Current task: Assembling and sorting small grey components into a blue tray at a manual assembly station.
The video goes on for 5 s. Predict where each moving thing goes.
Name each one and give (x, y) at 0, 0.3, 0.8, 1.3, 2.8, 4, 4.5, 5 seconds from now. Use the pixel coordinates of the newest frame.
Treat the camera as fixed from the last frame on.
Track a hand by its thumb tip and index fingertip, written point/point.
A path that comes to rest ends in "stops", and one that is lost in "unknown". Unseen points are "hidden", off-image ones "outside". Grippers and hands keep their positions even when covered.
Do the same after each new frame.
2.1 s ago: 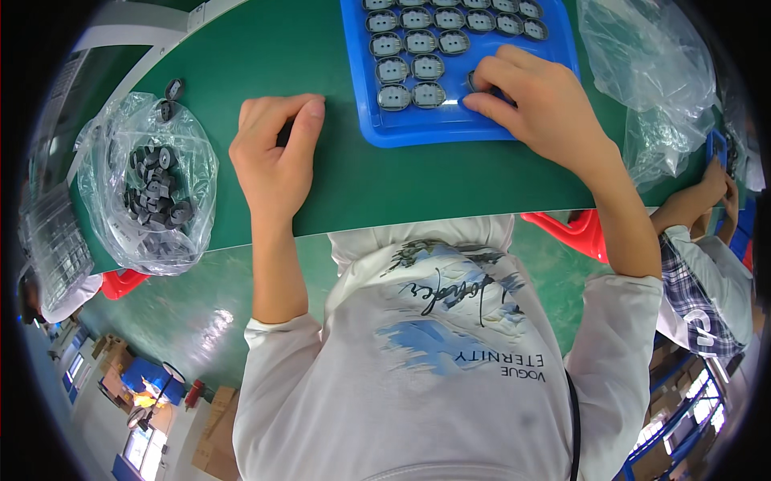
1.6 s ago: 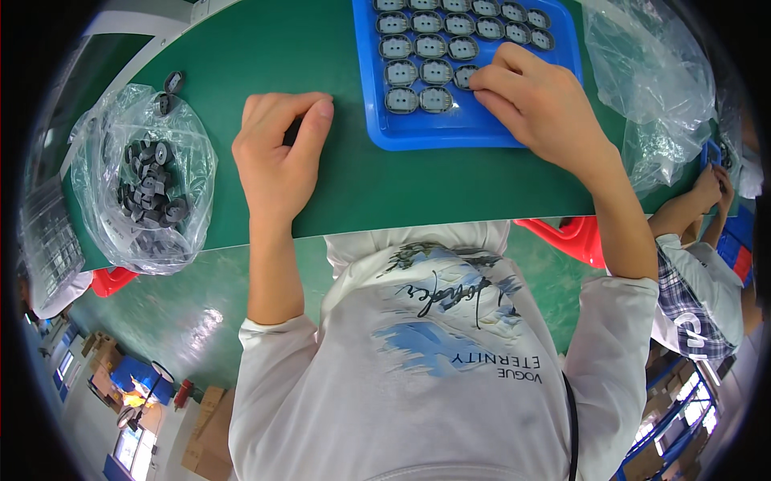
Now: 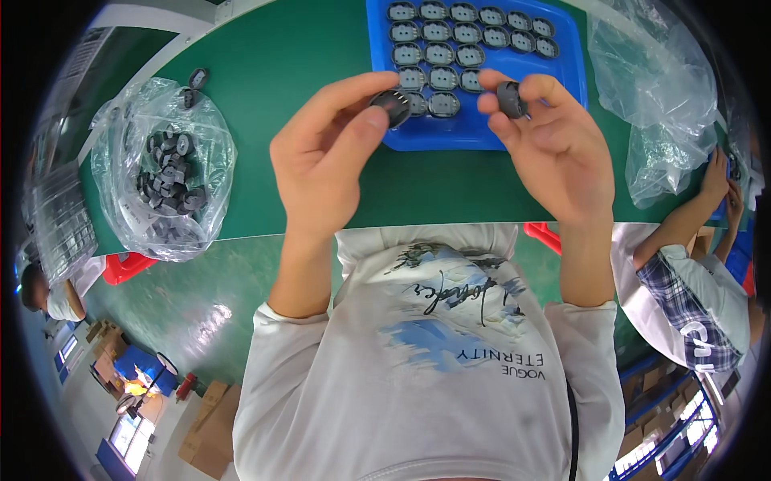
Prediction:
round grey component: (512, 100) (522, 91) (505, 105) (486, 107) (473, 108) stops
round dark grey housing: (390, 109) (298, 112) (299, 112) (299, 112) (286, 106) (300, 86) (294, 100) (302, 85)
left hand: (379, 114)/(376, 68) (290, 108)/(290, 93) (274, 107)/(270, 95) (299, 134)/(294, 92) (258, 123)/(300, 96) (276, 97)/(313, 81) (278, 105)/(302, 98) (287, 92)/(301, 84)
right hand: (551, 82)/(517, 67) (532, 116)/(525, 89) (519, 117)/(521, 107) (509, 123)/(507, 106) (498, 124)/(498, 115) unknown

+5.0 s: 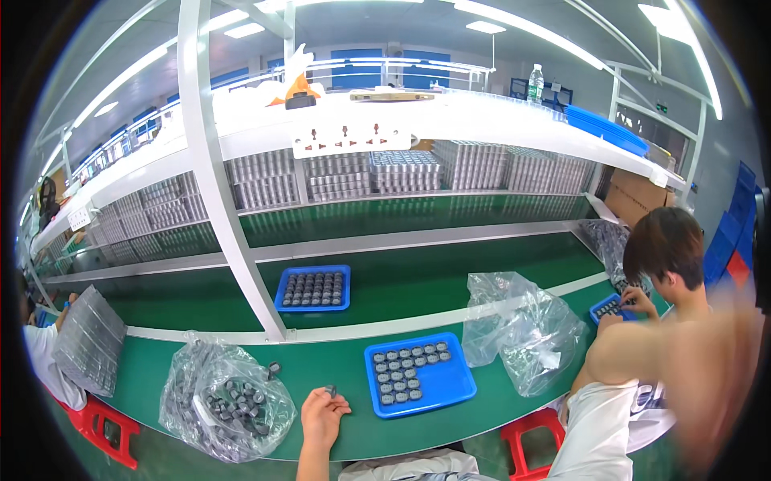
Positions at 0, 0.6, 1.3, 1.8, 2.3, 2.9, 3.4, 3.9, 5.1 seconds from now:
round dark grey housing: (330, 391) (342, 376) (344, 378) (346, 379) (336, 377) (335, 379) (338, 384) (343, 398) (348, 403)
small light grey insert: hidden hidden (448, 88) (435, 105) (413, 413) (412, 429) (418, 429) (449, 402) (427, 398)
left hand: (321, 394)/(327, 392) (344, 382)/(338, 375) (345, 384)/(339, 378) (346, 386)/(340, 380) (339, 386)/(331, 373) (339, 386)/(332, 374) (338, 390)/(332, 378) (338, 407)/(333, 392) (423, 406)/(424, 389)

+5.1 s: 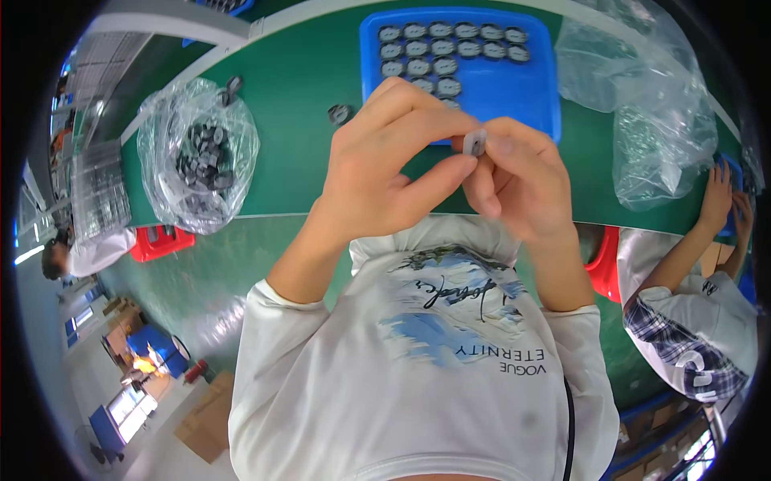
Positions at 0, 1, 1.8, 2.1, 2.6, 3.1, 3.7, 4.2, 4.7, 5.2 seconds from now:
round dark grey housing: (341, 114) (341, 114) (341, 114) (341, 114) (341, 114) (341, 114) (341, 114) (310, 131) (336, 128) (342, 122)
small light grey insert: (475, 143) (359, 111) (343, 130) (356, 130) (355, 109) (360, 110) (319, 116) (330, 128) (340, 126) (350, 119)
left hand: (460, 158)/(471, 126) (327, 132)/(323, 118) (313, 135)/(327, 139) (334, 139)/(346, 139) (307, 134)/(308, 130) (312, 138)/(306, 134) (297, 121)/(306, 122) (308, 132)/(312, 134) (315, 131)/(317, 135) (322, 122)/(320, 129)
right hand: (497, 131)/(459, 143) (354, 118)/(346, 103) (352, 149)/(323, 120) (355, 136)/(333, 117) (356, 114)/(333, 99) (358, 112)/(361, 100) (364, 120)/(355, 94) (319, 142)/(298, 120) (351, 142)/(326, 112) (353, 138)/(330, 108)

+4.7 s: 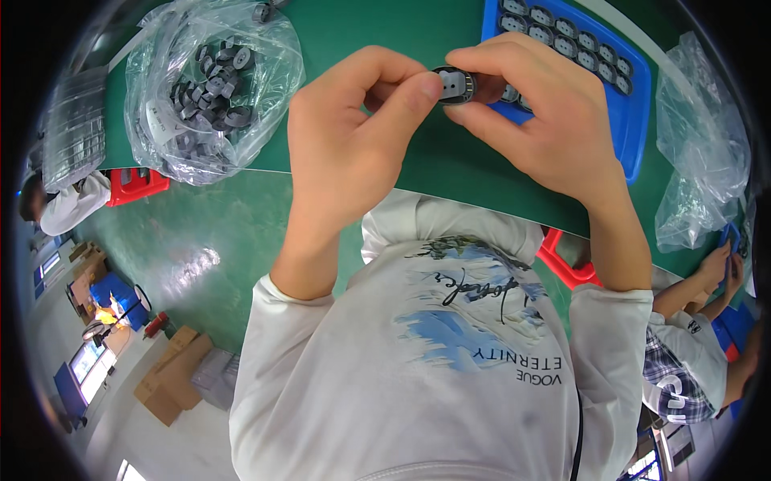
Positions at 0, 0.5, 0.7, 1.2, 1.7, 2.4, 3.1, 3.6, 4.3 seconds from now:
round dark grey housing: (453, 85) (464, 81) (471, 83) (476, 81) (479, 77) (473, 89) (597, 50) (635, 91) (582, 94)
small light grey insert: (451, 84) (466, 81) (471, 83) (476, 81) (480, 77) (476, 89) hidden hidden (583, 94)
round grey component: hidden hidden hidden hidden hidden hidden outside (326, 10) (354, 39)
left hand: (431, 80)/(425, 85) (442, 72)/(429, 78) (450, 70)/(445, 76) (465, 76)/(462, 76) (462, 74)/(469, 76) (465, 84)/(429, 101) (420, 8)/(429, 38) outside (355, 53)/(368, 14)
right hand: (463, 109)/(455, 62) (468, 106)/(467, 60) (471, 111)/(471, 56) (474, 104)/(474, 53) (478, 104)/(478, 52) (480, 117)/(475, 66) (635, 51)/(546, 13) (667, 102)/(611, 67) (593, 108)/(600, 87)

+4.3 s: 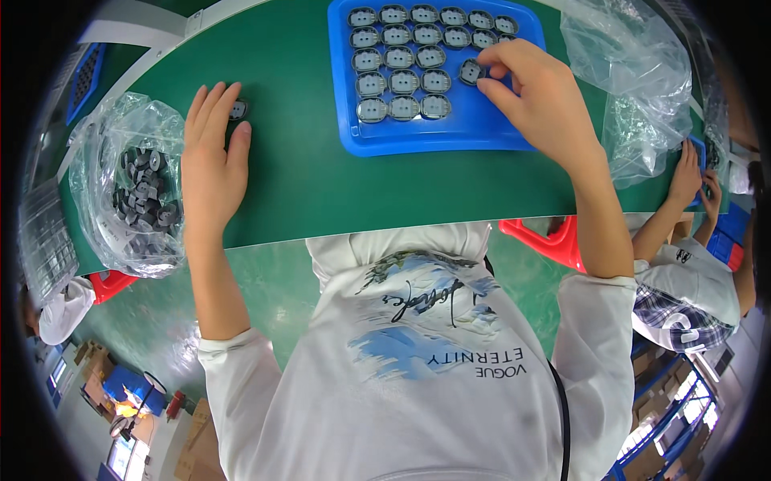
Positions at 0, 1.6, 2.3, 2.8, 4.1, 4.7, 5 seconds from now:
left hand: (241, 124)/(240, 83) (245, 132)/(231, 101) (251, 130)/(236, 103) unknown
right hand: (486, 83)/(487, 58) (469, 77)/(474, 68) (457, 70)/(451, 58) (445, 71)/(450, 62) (455, 116)/(448, 91) (481, 74)/(476, 63) (472, 66)/(463, 42)

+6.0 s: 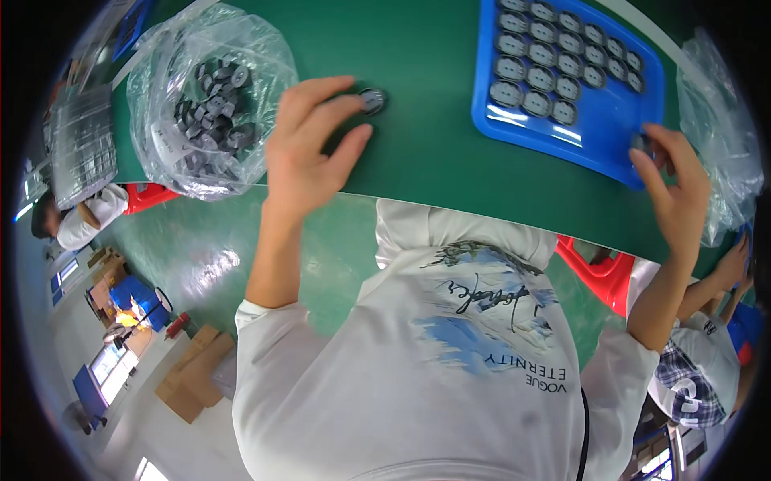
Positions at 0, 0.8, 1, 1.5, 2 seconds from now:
round grey component: (644, 146) (621, 106) (632, 110) (623, 103) (624, 95)
round grey component: (372, 102) (594, 105) (608, 99) (599, 88) hidden
left hand: (358, 130)/(357, 106) (579, 114)/(584, 115) (593, 107)/(593, 107) (587, 92)/(592, 88) (587, 97)/(595, 92)
right hand: (635, 150)/(642, 122) (626, 123)/(630, 114) (634, 123)/(638, 112) (620, 114)/(623, 106) (617, 115)/(625, 102)

